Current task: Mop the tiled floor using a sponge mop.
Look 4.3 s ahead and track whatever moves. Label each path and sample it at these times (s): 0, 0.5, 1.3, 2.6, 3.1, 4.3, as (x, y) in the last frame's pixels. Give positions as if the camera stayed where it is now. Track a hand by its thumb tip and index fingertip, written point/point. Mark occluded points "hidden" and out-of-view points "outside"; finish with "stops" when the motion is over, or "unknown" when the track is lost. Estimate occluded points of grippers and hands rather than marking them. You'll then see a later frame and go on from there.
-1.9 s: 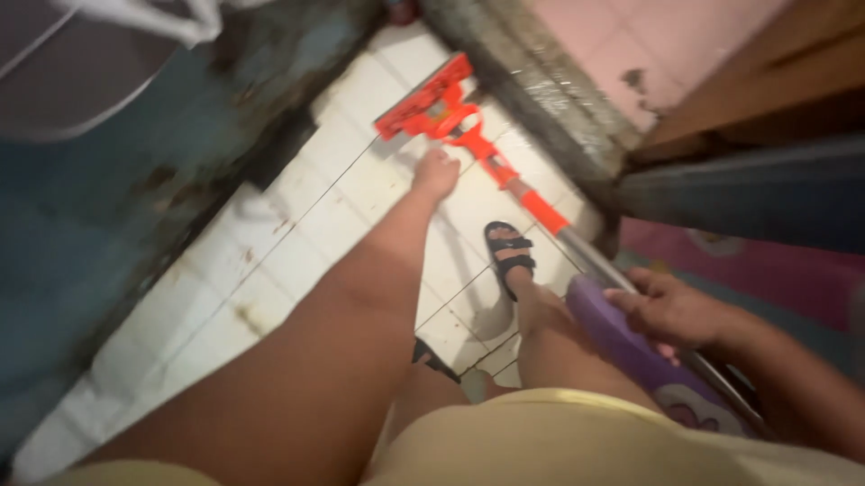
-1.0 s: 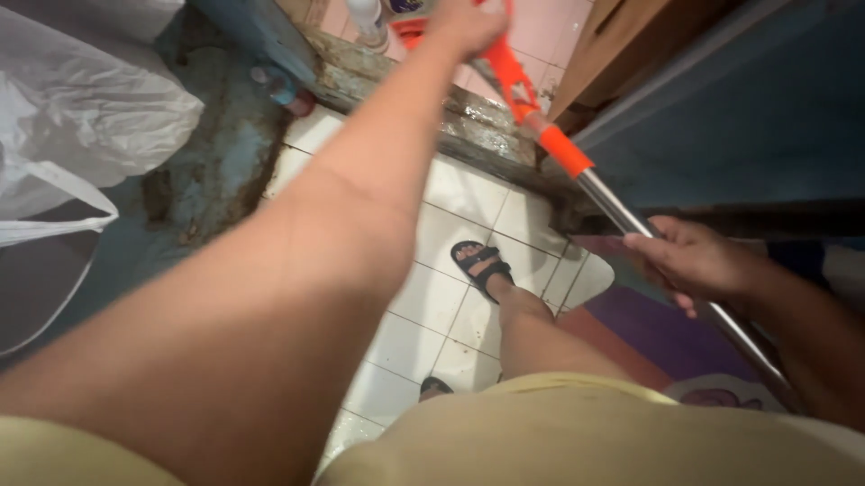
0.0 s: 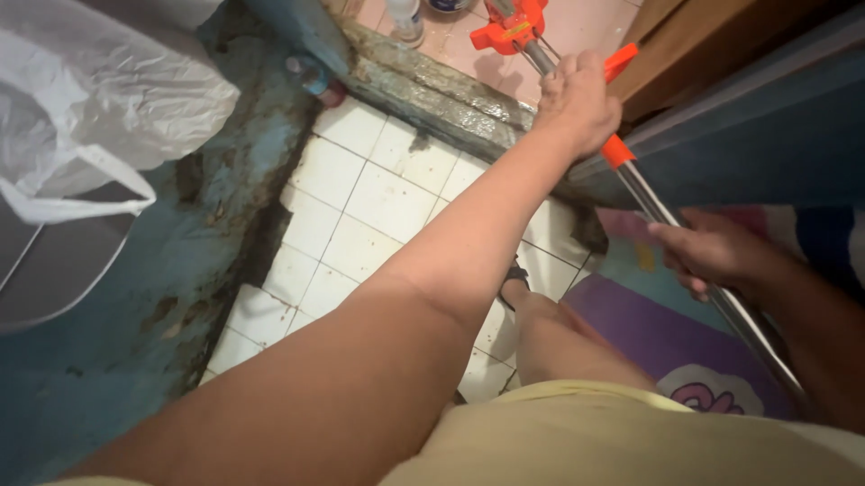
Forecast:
orange sponge mop with metal handle: (620, 158) (583, 233) (405, 379) outside outside outside
left hand: (602, 99)/(589, 65) (426, 159)/(402, 150) (418, 451)/(407, 440) outside outside outside
right hand: (648, 224)/(668, 251) (663, 301)/(672, 289) (447, 373)/(453, 350) outside outside outside

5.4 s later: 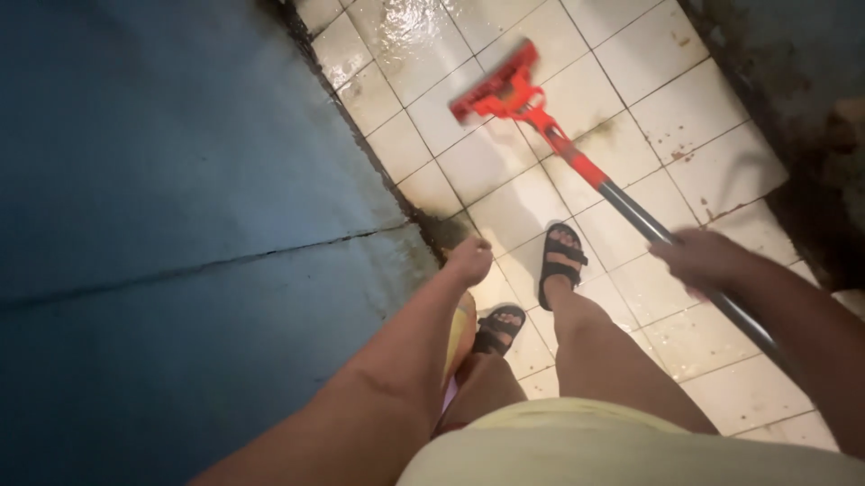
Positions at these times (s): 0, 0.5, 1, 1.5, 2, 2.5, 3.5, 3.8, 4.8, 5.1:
orange sponge mop with metal handle: (599, 181) (569, 75) (660, 116) (597, 89) (467, 37) (464, 39) outside outside outside outside
left hand: (487, 252)/(487, 247) (485, 238)/(484, 234) (503, 208)/(503, 203) (471, 205)/(469, 204) (440, 97)/(444, 90) (410, 115)/(413, 115) (368, 114)/(376, 114) (357, 107)/(365, 106) outside/(368, 2) outside
right hand: (645, 243)/(665, 264) (618, 128)/(635, 141) (723, 188)/(744, 195) (652, 148)/(668, 146) (520, 89)/(541, 83) (523, 73)/(542, 72) (532, 25)/(559, 40) outside outside outside

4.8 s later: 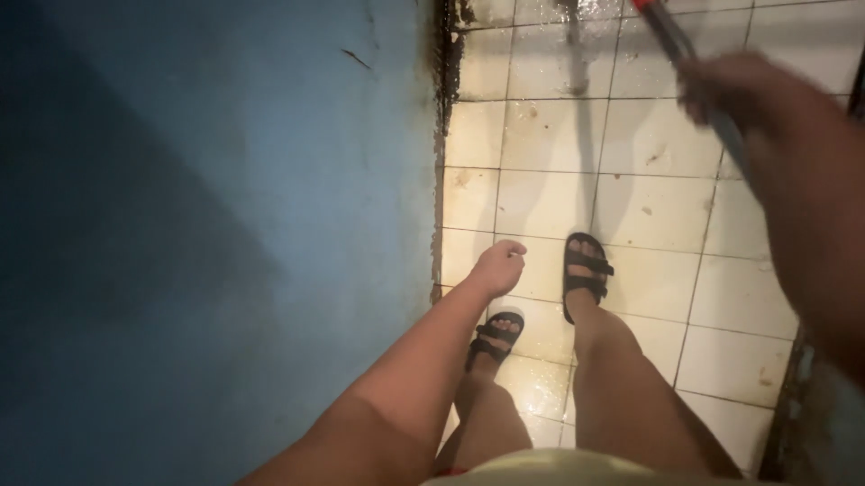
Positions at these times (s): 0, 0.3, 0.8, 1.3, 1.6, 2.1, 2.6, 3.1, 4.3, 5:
orange sponge mop with metal handle: (649, 8) (677, 34) (729, 112) (814, 111) (829, 182) (855, 118) (832, 207) (755, 280) (586, 43) (555, 64)
left hand: (517, 258)/(520, 250) (540, 247)/(542, 240) (573, 228)/(574, 223) (553, 243)/(556, 239) (572, 243)/(573, 238) (563, 248)/(564, 244) (565, 264)/(567, 260) (554, 262)/(557, 256) (520, 257)/(523, 252) (492, 283)/(498, 276)
right hand: (680, 69)/(678, 89) (709, 107)/(708, 130) (754, 206)/(751, 231) (833, 199)/(811, 221) (852, 417)/(835, 443) (817, 433)/(804, 462) (809, 300)/(802, 339) (778, 389)/(783, 420) (575, 69)/(582, 79) (563, 107)/(568, 126)

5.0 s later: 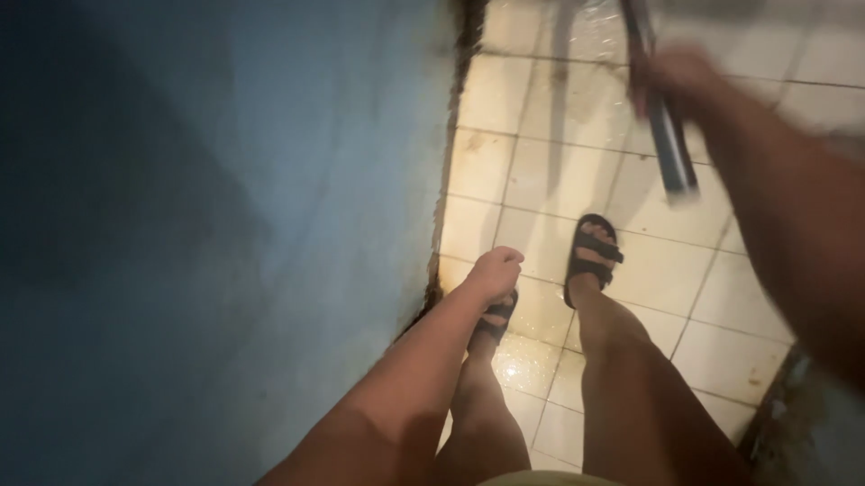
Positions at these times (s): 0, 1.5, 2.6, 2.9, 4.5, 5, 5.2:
orange sponge mop with metal handle: (632, 8) (607, 327) (619, 413) (622, 437) hidden (623, 398) (609, 322)
left hand: (518, 268)/(525, 260) (461, 310)/(468, 303) (447, 335)/(456, 330) (449, 362)/(456, 359) (425, 367)/(435, 360) (441, 366)/(452, 361) (438, 373)/(448, 368)
right hand: (632, 65)/(633, 90) (645, 420)/(652, 437) unknown

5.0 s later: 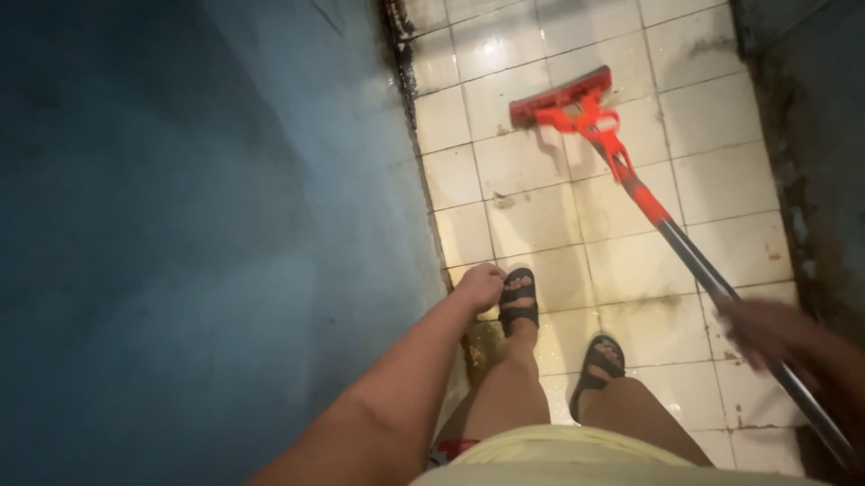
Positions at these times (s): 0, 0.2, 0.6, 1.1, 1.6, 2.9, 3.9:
orange sponge mop with metal handle: (662, 220) (614, 149) (661, 232) (689, 280) (726, 328) (632, 239) (573, 286)
left hand: (495, 279)/(503, 278) (495, 287)/(502, 286) (494, 297)/(499, 293) (517, 318)/(522, 312) (545, 359)/(551, 356) (523, 370)/(522, 367) (528, 380)/(532, 375)
right hand: (712, 293)/(718, 318) (646, 215)/(651, 242) (702, 304)/(711, 323) (735, 365)/(761, 392) (789, 425)/(810, 450) (687, 332)/(695, 338) (623, 365)/(631, 371)

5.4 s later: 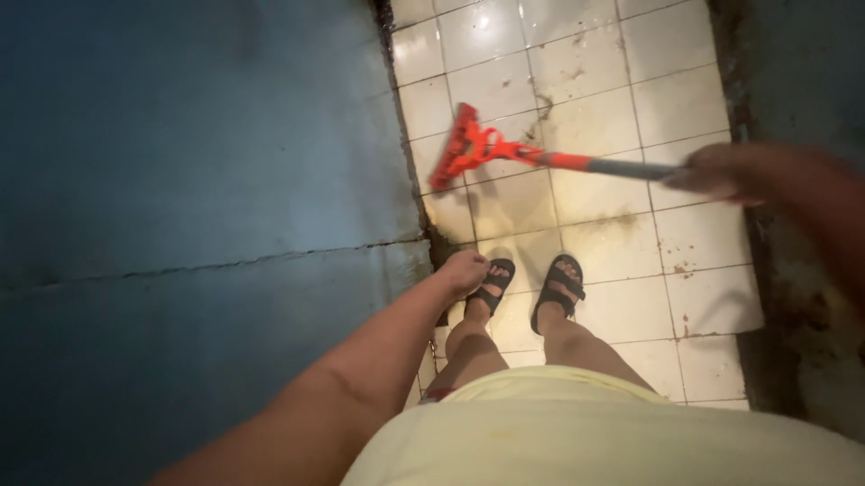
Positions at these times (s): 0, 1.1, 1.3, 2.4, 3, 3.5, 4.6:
orange sponge mop with metal handle: (588, 163) (622, 179) (647, 164) (738, 150) (765, 172) (670, 153) (659, 257)
left hand: (489, 267)/(489, 277) (487, 275)/(491, 279) (502, 279)/(504, 279) (526, 250)/(526, 257) (757, 214)/(764, 144) (679, 166)/(676, 146) (571, 255)/(572, 233)
right hand: (660, 185)/(685, 192) (675, 177)/(700, 172) (694, 168)/(723, 166) outside outside (698, 87)/(692, 122) (799, 210)/(778, 235)

